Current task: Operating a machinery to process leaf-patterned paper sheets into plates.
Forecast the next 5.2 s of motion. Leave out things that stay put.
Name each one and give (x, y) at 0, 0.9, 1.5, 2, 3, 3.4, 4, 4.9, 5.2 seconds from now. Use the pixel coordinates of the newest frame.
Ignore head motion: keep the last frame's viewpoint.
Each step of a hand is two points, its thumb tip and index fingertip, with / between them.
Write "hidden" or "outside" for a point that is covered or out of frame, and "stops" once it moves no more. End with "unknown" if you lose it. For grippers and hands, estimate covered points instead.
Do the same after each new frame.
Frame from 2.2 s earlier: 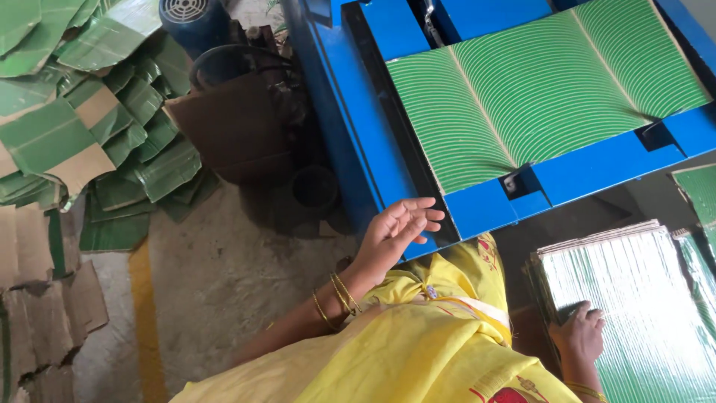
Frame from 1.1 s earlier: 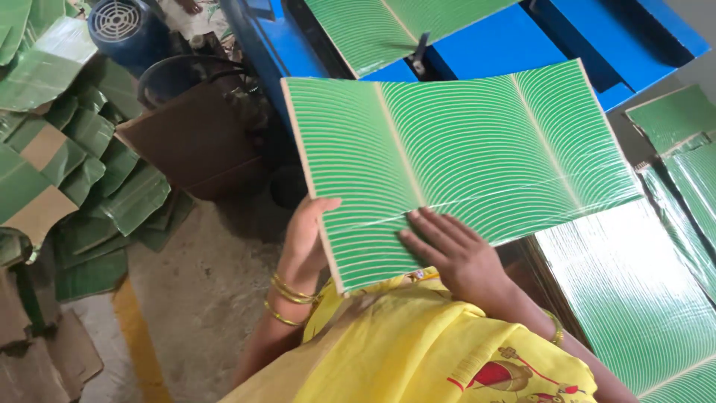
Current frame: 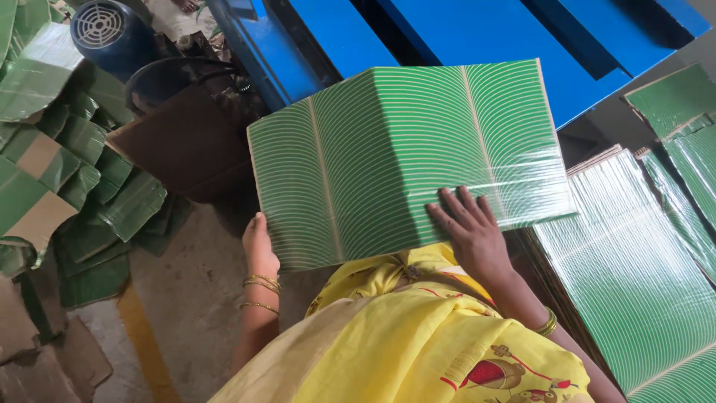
green leaf-patterned paper sheet: (403, 166) (461, 168) (477, 176) (523, 62) outside outside stops
green leaf-patterned paper sheet: (638, 297) (638, 297) (638, 297) (638, 297) (638, 297) (638, 297) outside (642, 225) (619, 256)
left hand: (260, 213)/(270, 214) (326, 215)/(327, 220) (315, 209)/(314, 192) (315, 198)/(310, 179) (304, 195)/(299, 177) (331, 173)/(325, 157) (364, 174)/(362, 156) (376, 220)/(385, 201) (318, 215)/(328, 200)
right hand: (453, 233)/(431, 204) (501, 234)/(494, 213) (516, 242)/(499, 224) (560, 108)/(552, 75) unknown

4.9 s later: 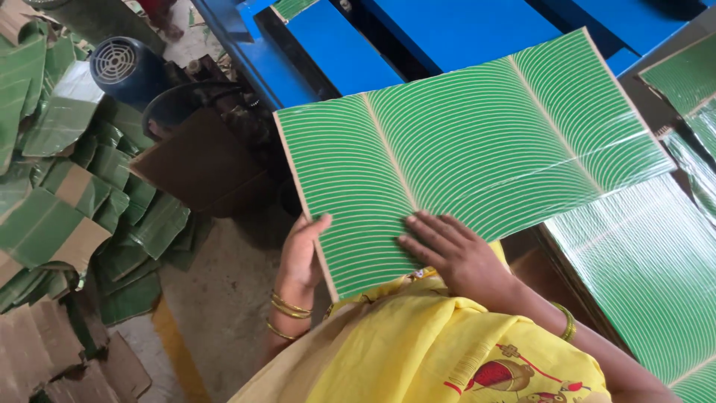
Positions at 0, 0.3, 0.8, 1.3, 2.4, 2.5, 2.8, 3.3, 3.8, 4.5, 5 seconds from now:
green leaf-patterned paper sheet: (464, 162) (430, 188) (439, 200) (425, 185) (487, 55) (501, 56) (518, 37) (439, 35) stops
green leaf-patterned paper sheet: (654, 291) (654, 291) (654, 291) (654, 291) (654, 291) (654, 291) (654, 291) (654, 291) (630, 228) (439, 138) (395, 167)
left hand: (327, 214)/(337, 197) (284, 220)/(293, 206) (336, 232)/(345, 233) (346, 226)/(359, 228) (404, 167)/(394, 138) (411, 167)/(408, 143) (434, 172)/(429, 155) (405, 191)/(400, 167) (404, 187)/(398, 157) (304, 194)/(317, 185) (310, 232)/(316, 237)
right hand: (429, 263)/(399, 234) (508, 245)/(490, 197) (529, 250)/(506, 210) (528, 224)/(515, 193) (519, 96)/(516, 68) (529, 100)/(526, 73) (577, 136)/(564, 106) (561, 270)/(600, 245) (603, 248)/(601, 241) (440, 243)/(418, 210) (482, 219)/(448, 184)

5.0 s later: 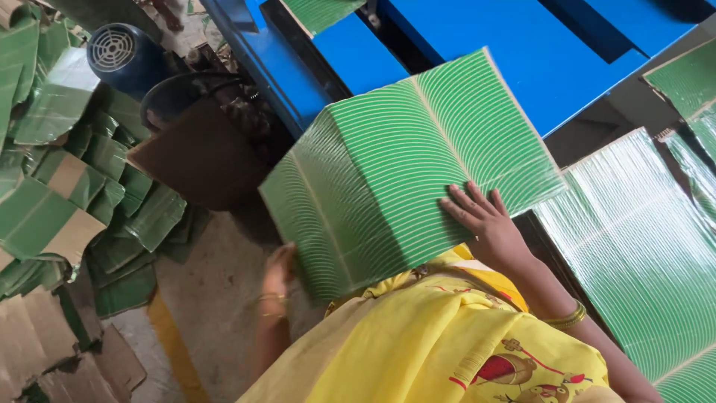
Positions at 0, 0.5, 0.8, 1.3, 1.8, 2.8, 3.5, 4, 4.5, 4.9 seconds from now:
green leaf-patterned paper sheet: (386, 185) (408, 181) (466, 164) (468, 169) (469, 127) (406, 17) (464, 6) stops
green leaf-patterned paper sheet: (638, 280) (638, 280) (638, 280) (638, 280) (638, 280) (638, 280) (645, 167) outside (451, 169) (433, 180)
left hand: (294, 244)/(300, 249) (305, 235)/(314, 239) (328, 211)/(331, 209) (330, 212)/(323, 192) (343, 218)/(323, 183) (303, 242)/(298, 223) (348, 179)/(340, 158) (361, 183)/(357, 163) (272, 206)/(276, 191) (307, 239)/(314, 238)
right hand: (476, 236)/(441, 199) (501, 242)/(470, 204) (500, 238)/(481, 215) (524, 237)/(498, 208) (567, 175)/(550, 159) (461, 71)/(431, 57) (507, 202)/(527, 169) (608, 123)/(603, 108) (431, 283)/(402, 241) (420, 209)/(422, 163)

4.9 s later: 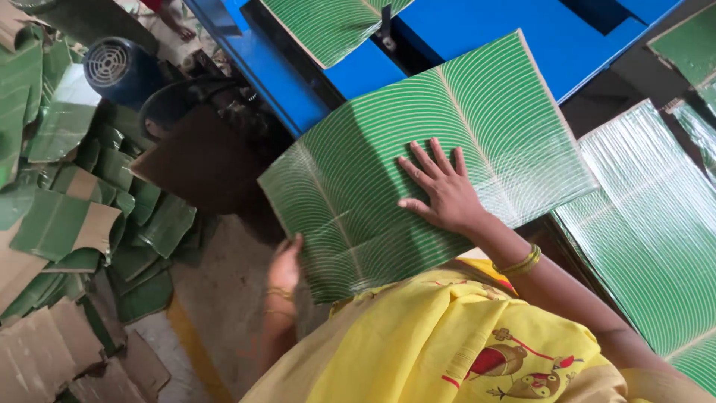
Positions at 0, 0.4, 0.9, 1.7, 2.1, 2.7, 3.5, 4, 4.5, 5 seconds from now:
green leaf-patterned paper sheet: (403, 179) (411, 178) (441, 188) (460, 168) (475, 172) outside outside outside stops
green leaf-patterned paper sheet: (649, 252) (649, 252) (649, 252) (649, 252) (649, 252) (649, 252) (649, 252) (649, 252) (706, 170) outside
left hand: (298, 234)/(306, 233) (309, 233)/(320, 234) (296, 218)/(299, 215) (331, 204)/(321, 192) (339, 210)/(345, 196) (347, 188)/(321, 166) (337, 178)/(316, 160) (335, 169)/(312, 151) (365, 147)/(344, 125) (359, 144)/(349, 122)
right hand: (400, 205)/(400, 157) (405, 203)/(408, 156) (454, 213)/(460, 177) (491, 236)/(457, 220) (512, 237)/(487, 220) (568, 68)/(538, 46) (523, 47)/(492, 18) (542, 121)/(583, 87) (572, 191)/(594, 156) (678, 69)/(673, 43)

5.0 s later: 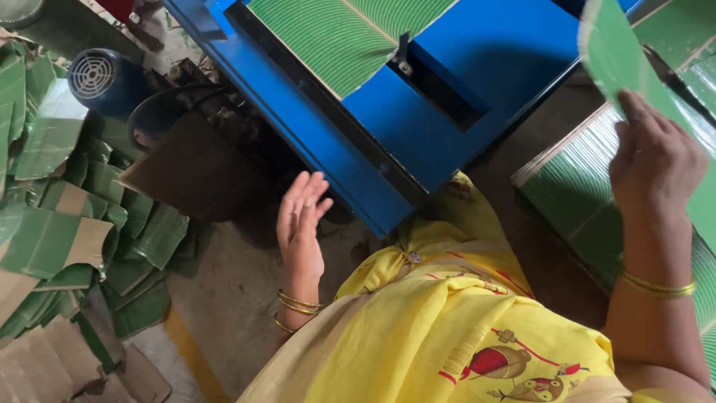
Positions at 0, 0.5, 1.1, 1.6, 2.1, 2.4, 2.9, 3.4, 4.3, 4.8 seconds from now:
green leaf-patterned paper sheet: (649, 95) (395, 153) (398, 193) (432, 186) (444, 168) (444, 153) (508, 121) (417, 31) (430, 24) (430, 24)
green leaf-patterned paper sheet: (587, 213) (587, 213) (587, 213) (587, 213) (587, 213) (587, 213) (587, 213) (587, 213) (587, 213) (702, 237)
left hand: (306, 198)/(299, 173) (280, 230)/(285, 212) (282, 229)/(292, 232) (306, 210)/(317, 213) (323, 216)/(343, 217) (321, 212)/(339, 210) (359, 223)/(362, 211) (329, 236)/(333, 221) (327, 206)/(331, 194) (355, 213)/(360, 202)
right hand: (613, 130)/(606, 105) (405, 286)/(378, 235) (403, 225)/(401, 173) (446, 202)/(450, 161) (448, 258)/(443, 201) (487, 208)/(460, 189) (610, 141)/(598, 122) (497, 47)/(472, 25) (511, 201)/(537, 163) (582, 187)/(585, 167)

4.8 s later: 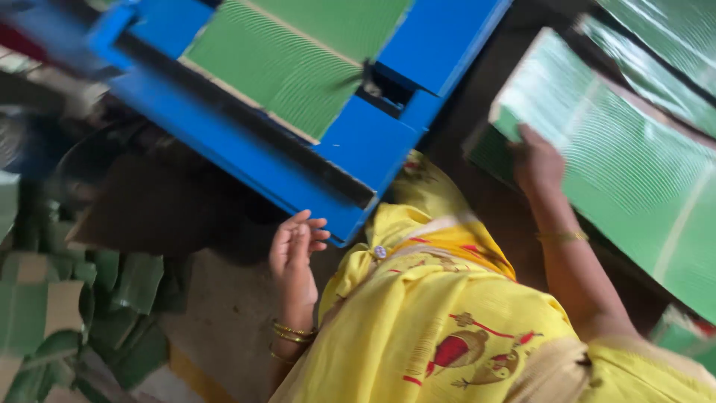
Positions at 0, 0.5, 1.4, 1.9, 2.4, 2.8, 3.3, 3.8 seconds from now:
green leaf-patterned paper sheet: (621, 179) (408, 190) (354, 199) (373, 212) (357, 197) (339, 171) (364, 160) (293, 128)
left hand: (300, 226)/(304, 213) (259, 248)/(299, 209) (254, 265)/(256, 257) (286, 239)/(295, 239) (257, 256)/(267, 253) (248, 262)/(258, 261) (277, 238)/(289, 219) (307, 250)/(278, 226)
right hand: (520, 145)/(519, 125) (393, 278)/(363, 247) (337, 215)/(324, 169) (379, 197)/(370, 156) (377, 240)/(363, 193) (362, 286)/(327, 235) (464, 144)/(439, 137) (422, 25)/(399, 17)

